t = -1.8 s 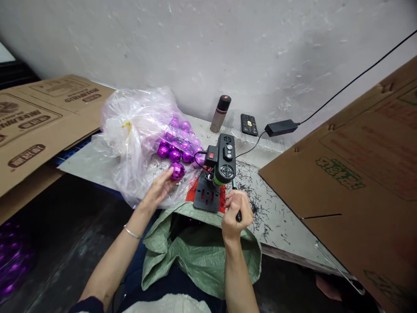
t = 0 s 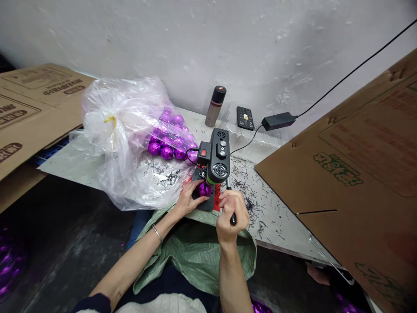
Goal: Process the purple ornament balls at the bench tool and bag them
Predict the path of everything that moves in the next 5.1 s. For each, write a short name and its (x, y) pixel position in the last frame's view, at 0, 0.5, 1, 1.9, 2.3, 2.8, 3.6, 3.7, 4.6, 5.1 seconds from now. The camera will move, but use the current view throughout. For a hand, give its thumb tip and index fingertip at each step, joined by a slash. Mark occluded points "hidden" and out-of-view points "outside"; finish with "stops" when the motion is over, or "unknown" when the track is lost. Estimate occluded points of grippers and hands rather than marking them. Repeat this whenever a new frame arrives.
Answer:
purple ornament ball: (204, 189) (205, 189) (205, 190) (206, 190) (204, 190) (187, 239) hidden hidden hidden hidden
purple ornament ball: (167, 153) (167, 153) (167, 153) (167, 153) (167, 153) (167, 153) (163, 158) (165, 167) (201, 185) (204, 189)
black-handled drill press lever: (232, 211) (224, 214) (224, 214) (221, 213) (238, 205) (231, 212) stops
left hand: (207, 197)/(204, 181) (207, 196)/(204, 182) (208, 197)/(204, 181) (208, 196)/(204, 182) (206, 197)/(202, 182) (191, 226)/(192, 210) (163, 155)/(165, 153) (161, 163)/(165, 163) (204, 192)/(198, 179) (207, 197)/(203, 181)
right hand: (230, 199)/(218, 209) (223, 206)/(212, 210) (222, 207)/(212, 211) (219, 208)/(210, 212) (235, 190)/(223, 205) (230, 197)/(218, 208) stops

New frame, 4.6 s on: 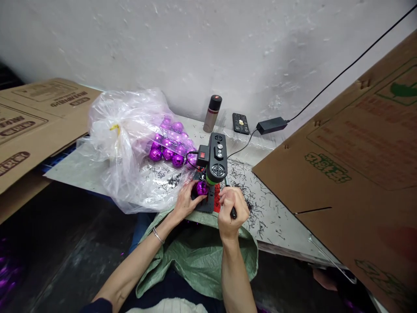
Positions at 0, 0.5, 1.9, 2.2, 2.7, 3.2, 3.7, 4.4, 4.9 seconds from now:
purple ornament ball: (201, 188) (205, 191) (205, 191) (205, 190) (200, 221) hidden hidden hidden hidden
purple ornament ball: (178, 160) (178, 160) (178, 160) (178, 160) (178, 160) (177, 159) (182, 181) (205, 190) (205, 191)
black-handled drill press lever: (232, 206) (231, 208) (224, 213) (221, 211) (231, 206) (228, 209) (235, 203) (235, 204) (233, 208)
left hand: (204, 195)/(199, 182) (207, 199)/(203, 184) (208, 200)/(204, 185) (208, 200)/(203, 185) (202, 231)/(202, 213) (180, 158)/(172, 156) (183, 179)/(181, 170) (209, 197)/(204, 182) (209, 199)/(204, 183)
right hand: (229, 193)/(219, 204) (228, 195)/(219, 206) (223, 208)/(213, 212) (221, 208)/(211, 212) (230, 194)/(220, 206) (227, 197)/(216, 208) (230, 189)/(222, 205) (231, 190)/(222, 205) (229, 194)/(220, 207)

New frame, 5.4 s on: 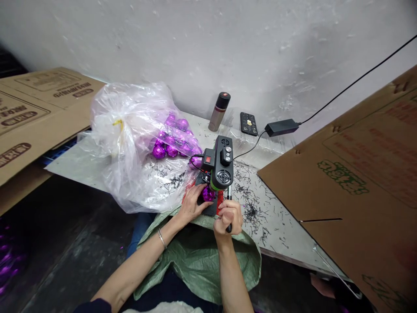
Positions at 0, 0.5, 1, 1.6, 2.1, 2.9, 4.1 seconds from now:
purple ornament ball: (208, 194) (208, 194) (208, 193) (200, 224) hidden hidden hidden
purple ornament ball: (197, 162) (197, 162) (197, 162) (197, 162) (196, 160) (187, 190) (208, 193)
black-handled drill press lever: (229, 220) (228, 220) (223, 218) (235, 217) (232, 218) (237, 216) (242, 214)
left hand: (211, 202)/(207, 185) (211, 202)/(207, 186) (211, 201)/(208, 185) (199, 229)/(194, 203) (203, 165)/(199, 160) (184, 186)/(186, 182) (211, 201)/(204, 187)
right hand: (228, 213)/(217, 216) (228, 214)/(217, 218) (224, 213)/(215, 217) (234, 205)/(222, 216) (232, 206)/(220, 216) (236, 202)/(224, 214) (237, 200)/(227, 213)

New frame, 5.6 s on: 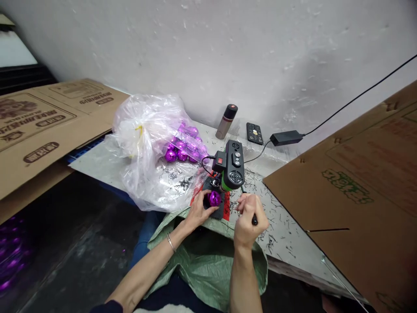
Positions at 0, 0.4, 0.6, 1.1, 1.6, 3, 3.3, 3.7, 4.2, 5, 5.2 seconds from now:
purple ornament ball: (214, 198) (192, 240) (192, 240) hidden hidden hidden hidden hidden hidden hidden hidden
purple ornament ball: (182, 156) (182, 156) (180, 156) (184, 173) (209, 193) (214, 198) (215, 198) (214, 196) (212, 206) hidden hidden
purple ornament ball: hidden hidden hidden (192, 164) (192, 164) (192, 164) (192, 164) (192, 164) (192, 164) (192, 178) (207, 196)
black-handled drill press lever: (253, 214) (243, 218) (242, 218) (247, 217) (252, 214) (238, 221) (237, 221) (236, 221) (252, 213) stops
left hand: (215, 207)/(210, 193) (190, 166)/(188, 159) (189, 152)/(183, 148) (183, 171)/(185, 168) (213, 197)/(205, 188) (216, 206)/(211, 191) (216, 206)/(211, 191) (216, 205)/(212, 191) (213, 217)/(212, 198) (195, 179)/(191, 173) (211, 204)/(205, 190)
right hand: (248, 201)/(238, 214) (241, 207)/(230, 217) (241, 207)/(230, 217) (245, 204)/(233, 215) (248, 199)/(238, 213) (237, 213)/(225, 218) (237, 215)/(226, 219) (236, 216)/(225, 219) (250, 199)/(239, 212) (249, 198)/(238, 213) (251, 195)/(240, 211)

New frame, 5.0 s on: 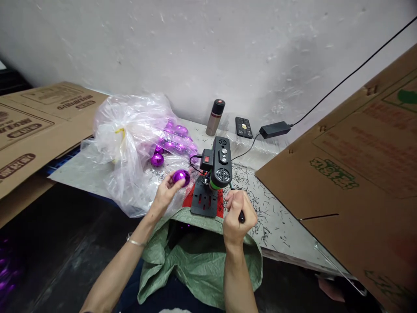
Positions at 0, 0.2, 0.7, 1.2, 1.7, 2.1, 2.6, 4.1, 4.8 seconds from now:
purple ornament ball: (181, 178) (199, 195) (207, 195) (208, 195) (208, 195) (208, 195) (205, 208) hidden hidden
purple ornament ball: (157, 160) (157, 160) (157, 160) (157, 160) (157, 160) (157, 160) (157, 160) (199, 192) (207, 194)
black-handled drill press lever: (240, 210) (241, 208) (241, 210) (236, 216) (228, 218) (227, 219) (240, 210) (240, 209) (238, 212)
left hand: (184, 179)/(181, 173) (203, 202)/(197, 189) (209, 202)/(203, 187) (210, 203)/(205, 188) (210, 204)/(204, 189) (210, 203)/(204, 189) (207, 220)/(202, 200) (202, 199)/(197, 185) (208, 201)/(206, 187)
right hand: (236, 195)/(227, 211) (238, 192)/(228, 209) (236, 196)/(226, 209) (232, 203)/(223, 214) (227, 212)/(217, 218) (227, 213)/(216, 217) (238, 195)/(227, 209) (237, 194)/(227, 208) (234, 199)/(224, 211)

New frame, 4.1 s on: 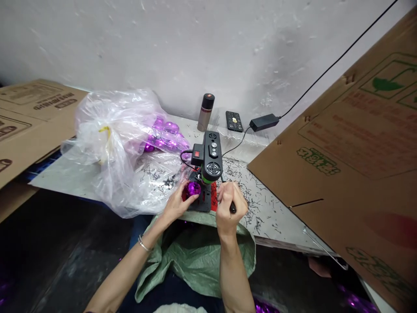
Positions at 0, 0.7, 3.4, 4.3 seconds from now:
purple ornament ball: (193, 188) (201, 189) hidden hidden
purple ornament ball: hidden hidden (176, 164) (199, 193)
left hand: (196, 195)/(190, 182) (202, 197)/(200, 183) (178, 159)/(178, 160) (201, 201)/(196, 188)
right hand: (228, 186)/(219, 202) (225, 192)/(216, 204) (224, 195)/(214, 208) (226, 187)/(218, 200)

